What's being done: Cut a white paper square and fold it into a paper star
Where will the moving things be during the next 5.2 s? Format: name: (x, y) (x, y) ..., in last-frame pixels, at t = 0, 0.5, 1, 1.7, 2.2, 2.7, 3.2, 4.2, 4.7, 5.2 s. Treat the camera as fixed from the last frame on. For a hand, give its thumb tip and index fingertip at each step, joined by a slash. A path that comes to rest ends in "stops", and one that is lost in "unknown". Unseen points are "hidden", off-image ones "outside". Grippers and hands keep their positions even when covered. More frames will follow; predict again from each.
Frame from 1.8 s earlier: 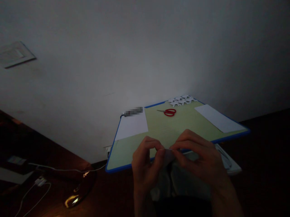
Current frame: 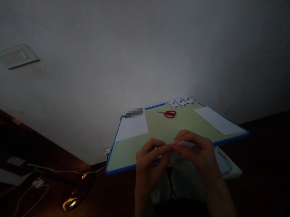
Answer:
folded white paper: (178, 152) (170, 151) (175, 156) (173, 153) (173, 153) (172, 151) (173, 151) (189, 145) (173, 142) (174, 145)
left hand: (170, 150)/(176, 147) (167, 152)/(169, 152) (173, 157)/(176, 159) (163, 156)/(167, 156) (163, 156)/(164, 153) (169, 153)/(171, 154) (170, 152)/(172, 155) (146, 148)/(149, 148) (168, 148)/(169, 147) (169, 146)/(169, 145)
right hand: (173, 146)/(176, 146) (172, 150)/(174, 153) (178, 154)/(180, 158) (179, 156)/(178, 149) (183, 153)/(182, 153) (175, 153)/(175, 154) (176, 152)/(175, 154) (201, 146)/(202, 147) (182, 142)/(179, 137) (181, 146)/(180, 145)

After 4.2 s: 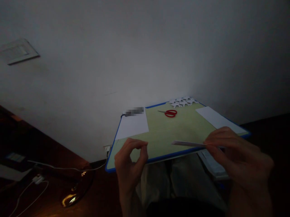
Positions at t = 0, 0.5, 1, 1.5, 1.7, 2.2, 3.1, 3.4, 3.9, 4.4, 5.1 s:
folded white paper: (190, 144) (174, 141) (176, 144) (177, 145) (176, 147) (171, 155) (169, 147) (171, 147) (170, 145) (170, 144) (164, 134)
left hand: (147, 147)/(150, 147) (169, 147)/(171, 146) (170, 145)/(170, 144) (170, 147)/(173, 146) (170, 149)/(173, 149) (166, 144)/(166, 149) (160, 135)/(163, 141) (163, 133)/(166, 141) (161, 133)/(165, 142) (164, 133)/(163, 134) (163, 133)/(160, 126)
right hand: (203, 145)/(205, 147) (183, 142)/(181, 136) (182, 145)/(182, 144) (184, 145)/(183, 146) (184, 146)/(183, 147) (172, 143)/(174, 147) (172, 133)/(172, 145) (176, 131)/(175, 142) (173, 130)/(173, 141) (174, 130)/(173, 139) (166, 139)/(163, 130)

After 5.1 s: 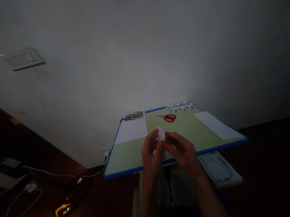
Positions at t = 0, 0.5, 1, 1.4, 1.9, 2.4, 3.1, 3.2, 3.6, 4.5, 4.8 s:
folded white paper: (162, 140) (165, 142) (162, 142) (165, 145) (167, 142) (166, 138) (167, 138) (168, 140) (174, 151) (159, 149) (161, 148)
left hand: (161, 139)/(158, 131) (172, 153)/(163, 132) (157, 138)/(160, 135) (161, 139)/(152, 129) (157, 145)/(148, 128) (149, 151)/(158, 143) (152, 141)/(149, 133) (155, 143)/(150, 132) (166, 150)/(166, 150) (147, 137)/(158, 140) (159, 140)/(157, 132)
right hand: (165, 145)/(162, 136) (167, 146)/(164, 134) (173, 134)/(172, 129) (166, 141)/(165, 131) (174, 138)/(173, 134) (182, 137)/(178, 136) (178, 139)/(181, 124) (178, 142)/(182, 124) (177, 142)/(189, 117) (166, 156)/(156, 143) (167, 154)/(157, 142)

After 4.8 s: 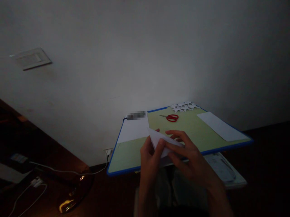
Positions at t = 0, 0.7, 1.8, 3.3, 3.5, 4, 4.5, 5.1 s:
folded white paper: (164, 146) (173, 137) (173, 137) (180, 141) (180, 140) (181, 147) (183, 153) (178, 175)
left hand: (162, 139)/(160, 131) (170, 143)/(166, 134) (171, 143)/(168, 132) (173, 145)/(174, 143) (173, 145)/(174, 143) (172, 148)/(173, 151) (174, 152)/(176, 156) (170, 170)/(174, 176)
right hand: (170, 153)/(160, 141) (176, 138)/(180, 121) (177, 140)/(176, 122) (177, 140)/(179, 126) (177, 140)/(178, 128) (182, 138)/(181, 143) (185, 140)/(188, 130) (188, 168)/(201, 172)

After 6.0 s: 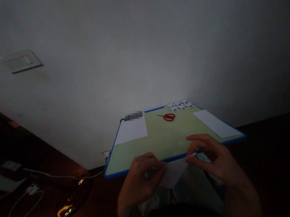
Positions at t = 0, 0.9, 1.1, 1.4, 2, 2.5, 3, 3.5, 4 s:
folded white paper: (174, 171) (169, 151) (173, 147) (174, 146) (176, 158) (179, 156) (181, 154) (183, 163) (176, 153)
left hand: (166, 167)/(170, 171) (161, 153)/(164, 155) (162, 150)/(165, 150) (165, 151)/(166, 146) (165, 153)/(167, 157) (171, 153)/(174, 158) (170, 155)/(173, 161) (173, 157)/(176, 163) (165, 151)/(167, 154)
right hand: (186, 157)/(186, 140) (174, 147)/(175, 129) (168, 147)/(169, 143) (169, 147)/(169, 142) (184, 134)/(183, 142) (182, 133)/(181, 142) (173, 149)/(175, 146) (183, 138)/(184, 143) (177, 139)/(177, 143)

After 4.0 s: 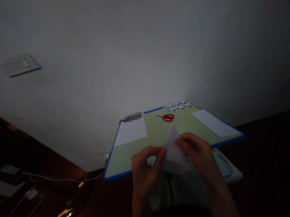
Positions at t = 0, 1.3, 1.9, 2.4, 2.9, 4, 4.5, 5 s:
folded white paper: (174, 153) (174, 151) (174, 152) (175, 149) (179, 160) (173, 165) (170, 165) (171, 170)
right hand: (176, 139)/(176, 143) (177, 136)/(175, 143) (180, 133)/(182, 148) (181, 133)/(182, 149) (178, 138)/(179, 140) (170, 150)/(168, 148) (168, 153)/(168, 157) (166, 154)/(166, 157)

